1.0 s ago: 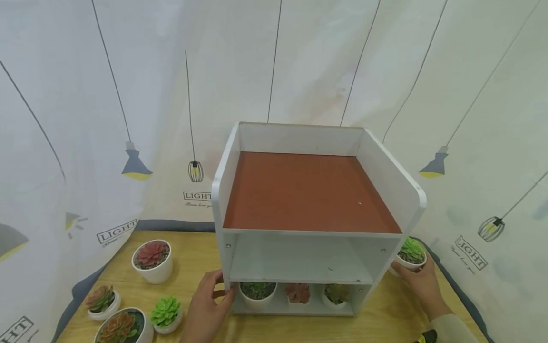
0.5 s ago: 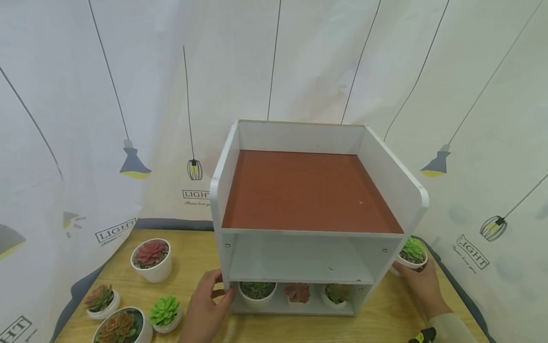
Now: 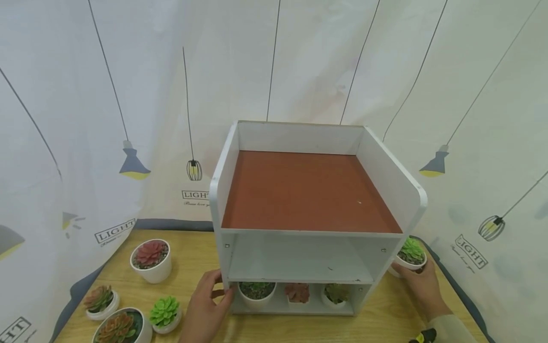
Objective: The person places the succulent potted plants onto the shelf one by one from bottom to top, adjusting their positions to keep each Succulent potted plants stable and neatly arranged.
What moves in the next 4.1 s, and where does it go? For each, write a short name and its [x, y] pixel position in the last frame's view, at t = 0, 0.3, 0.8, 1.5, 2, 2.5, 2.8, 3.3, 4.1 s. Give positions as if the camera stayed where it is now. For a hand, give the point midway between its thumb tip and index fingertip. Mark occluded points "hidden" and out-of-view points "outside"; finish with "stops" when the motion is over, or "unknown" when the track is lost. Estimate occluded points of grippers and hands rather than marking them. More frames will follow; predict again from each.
bright green succulent in tall white pot: [408, 256] [408, 257] [411, 259] [413, 262] [412, 262] [410, 262] [409, 263] [411, 270] [410, 278]
right hand: [400, 250] [402, 251] [405, 253] [408, 258] [407, 258] [405, 256] [401, 257] [401, 263] [403, 270]

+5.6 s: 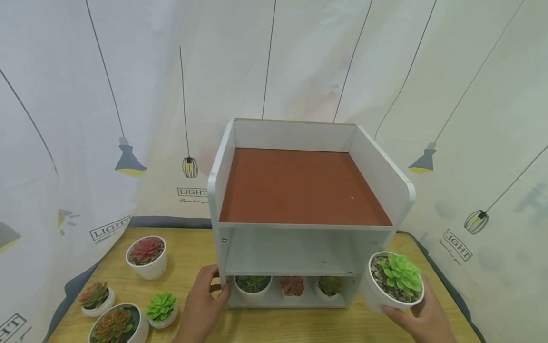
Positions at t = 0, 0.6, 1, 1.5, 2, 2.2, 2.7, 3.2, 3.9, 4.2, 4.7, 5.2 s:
bright green succulent in tall white pot: [393, 282] [369, 283] [351, 281] [331, 273] [308, 270] [300, 270] [287, 268] [273, 262] [266, 259] [266, 259] [266, 256] [262, 252]
right hand: [385, 275] [366, 276] [349, 275] [327, 272] [306, 269] [298, 268] [284, 266] [272, 260] stops

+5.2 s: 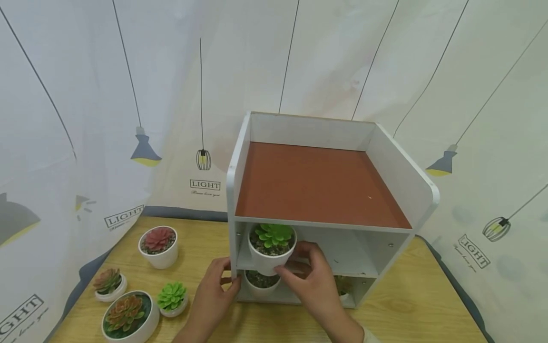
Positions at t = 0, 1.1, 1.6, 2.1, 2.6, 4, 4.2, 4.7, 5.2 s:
left hand: [242, 262] [241, 262] [242, 261] [242, 263] [242, 263] [232, 268] [210, 272] [139, 284] [128, 294]
right hand: [283, 253] [285, 260] [317, 261] [373, 255] [399, 244] [385, 243] stops

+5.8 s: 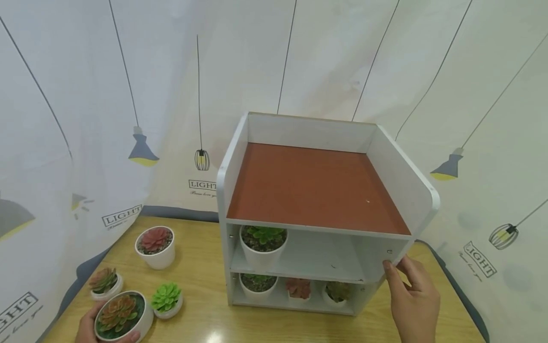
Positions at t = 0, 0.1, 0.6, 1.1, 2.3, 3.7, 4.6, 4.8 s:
orange succulent in wide white pot: [123, 317] [123, 317] [124, 315] [124, 315] [124, 307] [184, 298] [223, 303] [229, 304]
left hand: [130, 308] [130, 308] [132, 307] [131, 306] [131, 298] [184, 287] [219, 293] [221, 291]

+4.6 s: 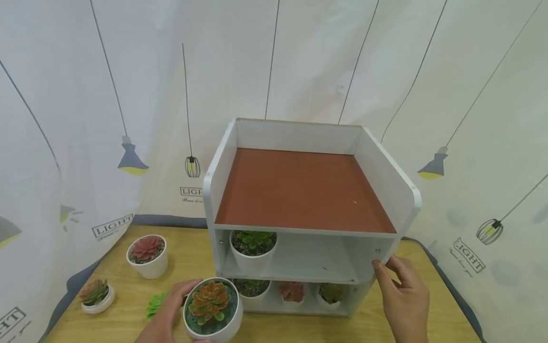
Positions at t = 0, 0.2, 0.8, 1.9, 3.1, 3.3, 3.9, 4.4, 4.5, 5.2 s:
orange succulent in wide white pot: [212, 309] [218, 310] [231, 309] [264, 310] [300, 291] [303, 289] [305, 285] [306, 281] [306, 280] [303, 276]
left hand: [211, 299] [213, 297] [229, 298] [261, 300] [299, 289] [303, 287] [301, 281] [301, 279] stops

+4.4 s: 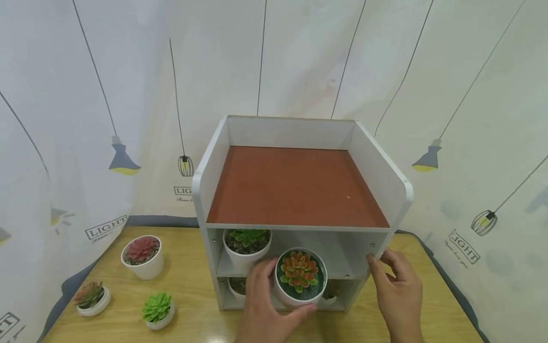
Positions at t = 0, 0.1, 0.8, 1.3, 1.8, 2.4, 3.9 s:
orange succulent in wide white pot: [301, 277] [301, 277] [297, 273] [295, 268] [294, 260] [294, 255] [294, 253]
left hand: [296, 276] [297, 275] [293, 274] [288, 273] [285, 275] [289, 282] [281, 285]

